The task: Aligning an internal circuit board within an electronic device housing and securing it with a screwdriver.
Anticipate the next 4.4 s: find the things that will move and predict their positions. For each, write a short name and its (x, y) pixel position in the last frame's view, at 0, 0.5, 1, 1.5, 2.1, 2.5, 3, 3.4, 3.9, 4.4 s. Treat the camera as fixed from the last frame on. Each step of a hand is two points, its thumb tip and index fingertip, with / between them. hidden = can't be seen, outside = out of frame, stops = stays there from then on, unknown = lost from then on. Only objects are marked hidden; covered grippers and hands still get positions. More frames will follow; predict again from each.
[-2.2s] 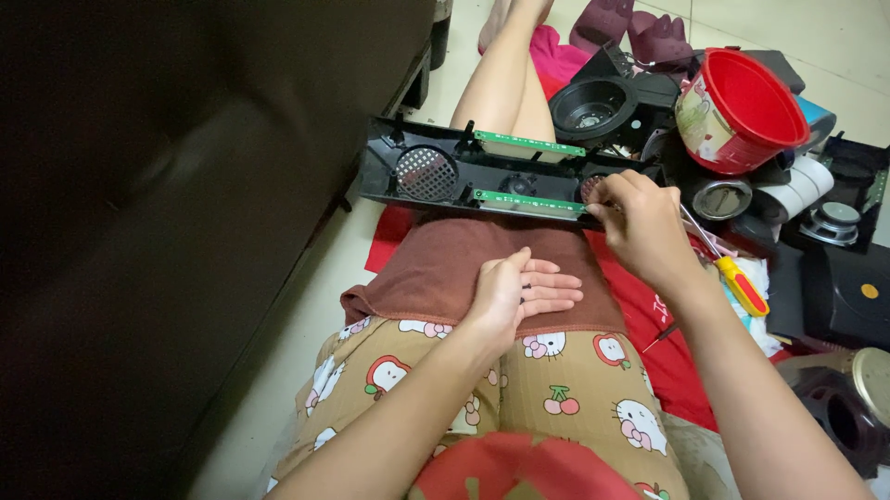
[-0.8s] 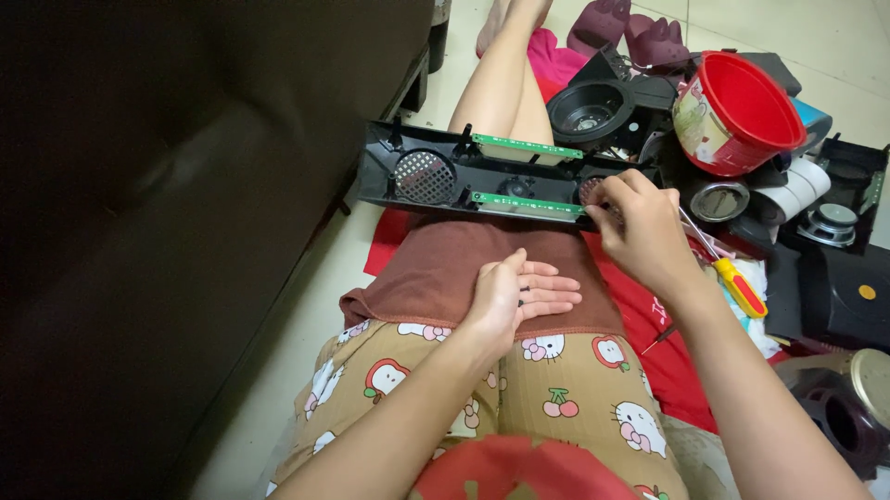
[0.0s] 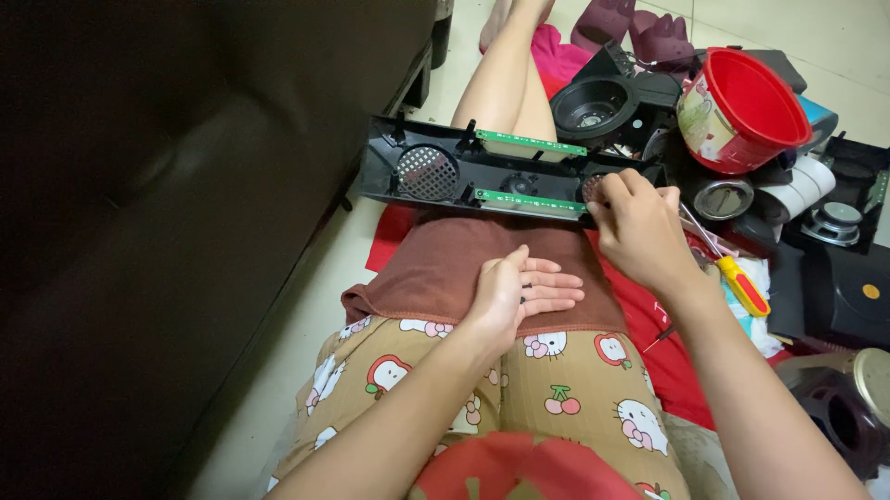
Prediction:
right hand: (593, 207)/(597, 206) (591, 207)/(603, 201) (593, 210)/(603, 207) (594, 212)/(598, 210) (589, 209)/(603, 209) (591, 211)/(606, 208) (589, 210)/(598, 206) (590, 208)/(596, 207) (586, 208)/(602, 208) (576, 219)/(597, 196)

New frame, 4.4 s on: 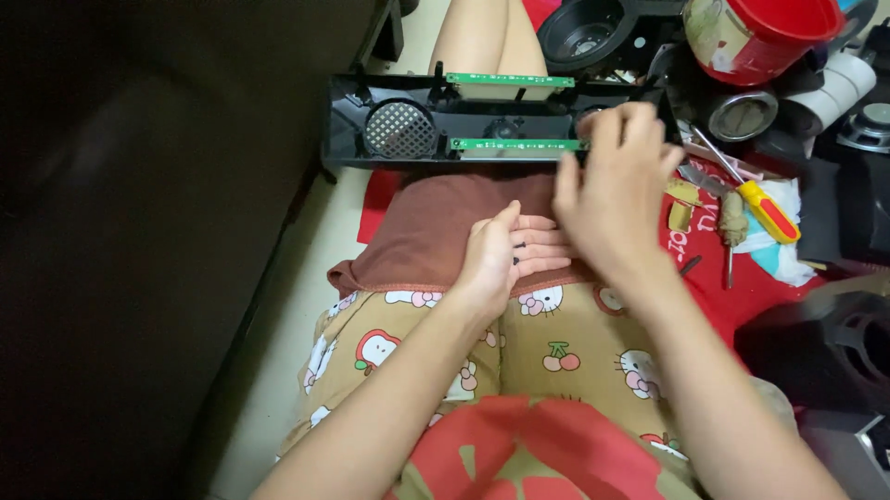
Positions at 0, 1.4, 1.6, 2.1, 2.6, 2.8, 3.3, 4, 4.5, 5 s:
left hand: (512, 200)/(548, 226) (496, 207)/(518, 229) (495, 207)/(518, 229) (492, 207)/(517, 231) (495, 205)/(523, 225) (499, 203)/(527, 225) (521, 200)/(539, 218) (544, 212)/(548, 219) (543, 219)/(549, 219) (553, 221)/(551, 213)
right hand: (564, 165)/(584, 136) (498, 252)/(505, 251) (500, 253)/(506, 253) (500, 252)/(507, 253) (494, 246)/(504, 252) (507, 228)/(516, 241) (511, 224)/(522, 228) (524, 220)/(540, 221) (552, 204)/(559, 212) (562, 196)/(563, 210)

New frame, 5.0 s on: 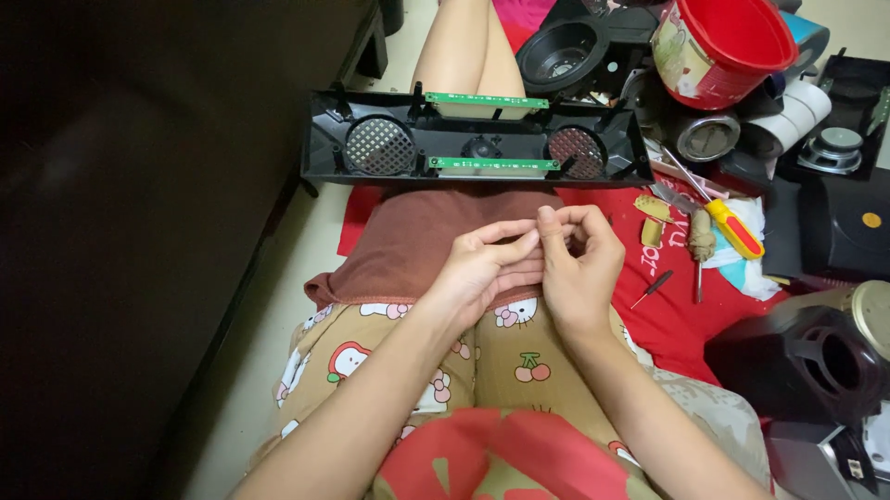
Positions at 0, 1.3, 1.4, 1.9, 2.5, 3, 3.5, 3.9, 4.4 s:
small black screw: hidden hidden hidden (510, 227) (509, 229) (509, 227) (504, 226) (470, 159) (431, 84)
left hand: (537, 231)/(536, 224) (509, 213)/(517, 221) (508, 212)/(515, 221) (504, 215)/(509, 223) (505, 220)/(511, 227) (503, 221)/(510, 228) (492, 209)/(513, 225) (478, 206)/(521, 222) (476, 204)/(515, 223)
right hand: (544, 207)/(547, 221) (521, 228)/(518, 221) (520, 229)/(518, 221) (509, 236)/(510, 228) (510, 234)/(511, 234) (509, 236)/(512, 234) (508, 233)/(510, 233) (466, 145)/(467, 147) (439, 83)/(440, 83)

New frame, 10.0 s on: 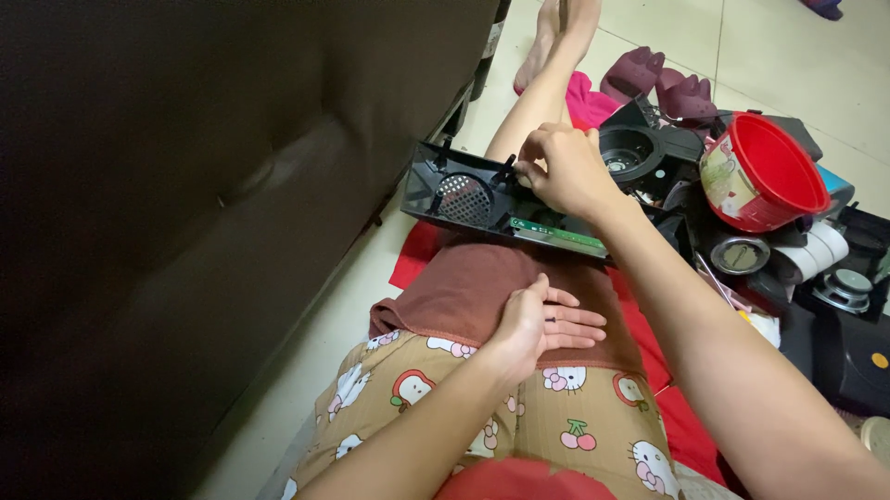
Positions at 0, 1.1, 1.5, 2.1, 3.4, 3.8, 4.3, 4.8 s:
small black screw: (515, 164) (514, 164) (516, 168) (515, 165) hidden hidden (576, 314) (567, 294)
left hand: (536, 275)/(568, 304) (536, 276)/(567, 305) (537, 277)/(567, 306) (537, 276)/(567, 305) (569, 268)/(564, 302) (564, 280)/(567, 314) (573, 284)/(568, 322) (561, 272)/(561, 309)
right hand: (523, 169)/(526, 167) (523, 169)/(529, 165) (525, 173)/(525, 168) (522, 171)/(527, 169) (589, 295)/(588, 299) (579, 306)/(578, 304) (574, 319)/(577, 307) (575, 304)/(571, 293)

